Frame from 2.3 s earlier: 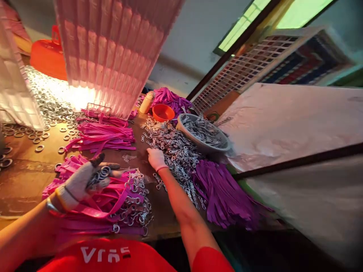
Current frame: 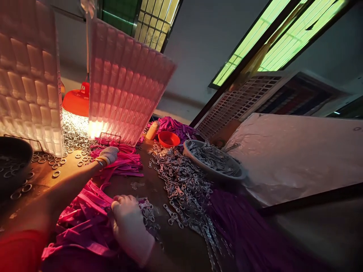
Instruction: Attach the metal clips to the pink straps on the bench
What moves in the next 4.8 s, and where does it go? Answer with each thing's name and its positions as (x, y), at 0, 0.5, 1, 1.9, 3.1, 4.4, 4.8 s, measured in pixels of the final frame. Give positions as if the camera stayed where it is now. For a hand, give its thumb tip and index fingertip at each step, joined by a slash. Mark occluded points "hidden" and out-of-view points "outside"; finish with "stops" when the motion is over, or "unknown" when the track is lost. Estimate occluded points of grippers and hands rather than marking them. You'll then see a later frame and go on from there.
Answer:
pink strap: hidden hidden hidden (104, 212) (89, 230) (109, 215) (122, 267)
bundle of pink straps: (120, 161) (118, 162) (115, 176) (111, 176) stops
metal clip: (112, 208) (110, 203) (110, 215) hidden (95, 216) (125, 213) hidden
left hand: (124, 150)/(122, 150) (124, 161)/(123, 157) (115, 169)/(114, 166) unknown
right hand: (112, 209)/(113, 207) (109, 202)/(112, 204) (108, 216)/(111, 218) (101, 196)/(105, 194) (99, 215)/(93, 212) (117, 223)/(126, 216) (170, 207)/(170, 207)

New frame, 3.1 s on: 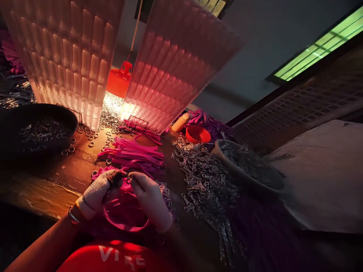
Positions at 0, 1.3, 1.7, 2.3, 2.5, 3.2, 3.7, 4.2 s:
pink strap: (124, 189) (140, 183) (148, 222) (148, 222) (148, 222) hidden hidden hidden
handful of metal rings: hidden hidden (128, 181) (132, 195) (130, 196) (138, 195) (143, 195) hidden
metal clip: (129, 180) (152, 185) hidden hidden hidden hidden hidden hidden
metal clip: hidden hidden (188, 194) (176, 190) (151, 189) (140, 190) (152, 191) (177, 188)
left hand: (120, 173)/(121, 184) (131, 177)/(132, 177) (134, 173)/(138, 174) (142, 186)/(142, 197) (141, 186)/(139, 195) (142, 195)/(139, 195) (152, 188)/(147, 192) (167, 177)/(161, 176)
right hand: (132, 180)/(127, 176) (145, 191)/(152, 188) (190, 193)/(189, 194) (178, 188)/(174, 183) (156, 196)/(151, 185) (143, 197)/(140, 195) (152, 194)/(150, 198) (178, 193)/(171, 189)

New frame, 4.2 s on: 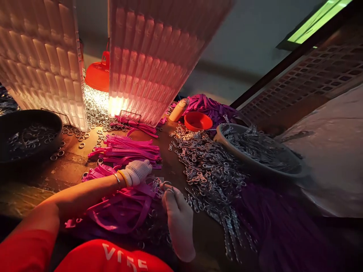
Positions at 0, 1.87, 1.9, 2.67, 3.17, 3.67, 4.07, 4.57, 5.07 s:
pink strap: hidden hidden hidden (127, 191) (129, 213) (124, 203) (128, 205) (136, 217) (136, 217)
handful of metal rings: hidden (59, 182) (61, 182) (109, 200) hidden hidden hidden (114, 207) (112, 203)
metal clip: (165, 186) (119, 206) (119, 205) (128, 195) (131, 188) (129, 183) (133, 185) hidden hidden
metal clip: hidden hidden hidden hidden hidden hidden hidden (187, 200) (181, 193)
left hand: (157, 174)/(152, 172) (67, 178)/(69, 165) (78, 179)/(83, 167) (124, 189)/(122, 191) (132, 193)/(126, 199) (131, 189)/(128, 193) (132, 191)/(133, 195) (104, 209)/(116, 204) (116, 203)/(112, 209)
right hand: (165, 191)/(159, 187) (122, 206)/(117, 200) (122, 207)/(117, 201) (132, 202)/(127, 192) (138, 192)/(134, 188) (132, 191)/(132, 185) (132, 195)/(136, 190) (185, 201)/(188, 201) (178, 195)/(174, 188)

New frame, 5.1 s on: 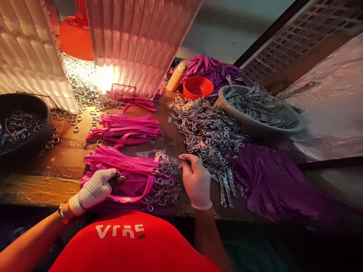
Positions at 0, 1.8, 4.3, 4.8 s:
handful of metal rings: (118, 181) hidden (113, 162) hidden
metal clip: (183, 160) (159, 150) (172, 148) (109, 168)
left hand: (122, 180)/(119, 186) (156, 131)/(152, 134) (121, 162)/(122, 151) (118, 178)/(121, 167)
right hand: (181, 163)/(176, 157) (163, 151)/(158, 145) (173, 148)/(168, 145) (116, 172)/(105, 167)

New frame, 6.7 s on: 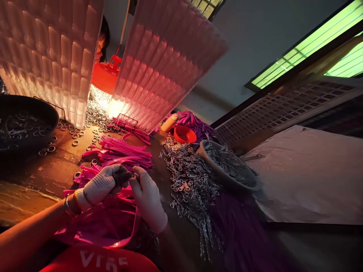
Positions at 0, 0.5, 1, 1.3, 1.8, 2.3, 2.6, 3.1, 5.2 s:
pink strap: hidden hidden hidden hidden hidden hidden hidden (137, 146) (132, 184)
handful of metal rings: (121, 178) (109, 150) (111, 189) (110, 189) (109, 189) hidden hidden hidden hidden
metal clip: (133, 175) (143, 186) (127, 185) (120, 184) (122, 182) (123, 185) (123, 186) (130, 185) (148, 198)
left hand: (131, 176)/(128, 183) (114, 137)/(116, 140) (121, 194)/(129, 178) (117, 195)/(125, 180) (115, 194)/(126, 179) (117, 193)/(120, 191) (124, 186)/(119, 189) (152, 143)/(149, 142) (109, 176)/(115, 172)
right hand: (134, 179)/(132, 168) (145, 186)/(142, 180) (131, 189)/(127, 181) (122, 188)/(117, 177) (122, 185)/(123, 172) (126, 185)/(123, 176) (124, 188)/(126, 192) (132, 190)/(130, 189) (144, 201)/(150, 199)

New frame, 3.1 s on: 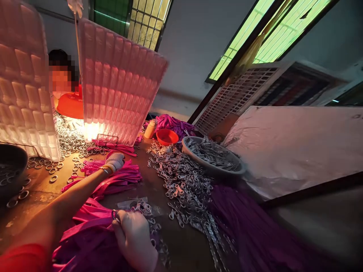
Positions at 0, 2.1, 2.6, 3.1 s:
pink strap: (116, 168) (112, 215) (125, 264) (125, 264)
handful of metal rings: hidden hidden (92, 218) (92, 227)
metal clip: (115, 215) (137, 224) hidden hidden
metal clip: hidden hidden (166, 191) (132, 211)
left hand: (133, 160)/(131, 159) (87, 213)/(94, 205) (99, 213)/(104, 204) (98, 222)/(101, 223)
right hand: (116, 221)/(116, 219) (133, 229)/(140, 224) (170, 198)/(167, 198) (134, 208)/(130, 203)

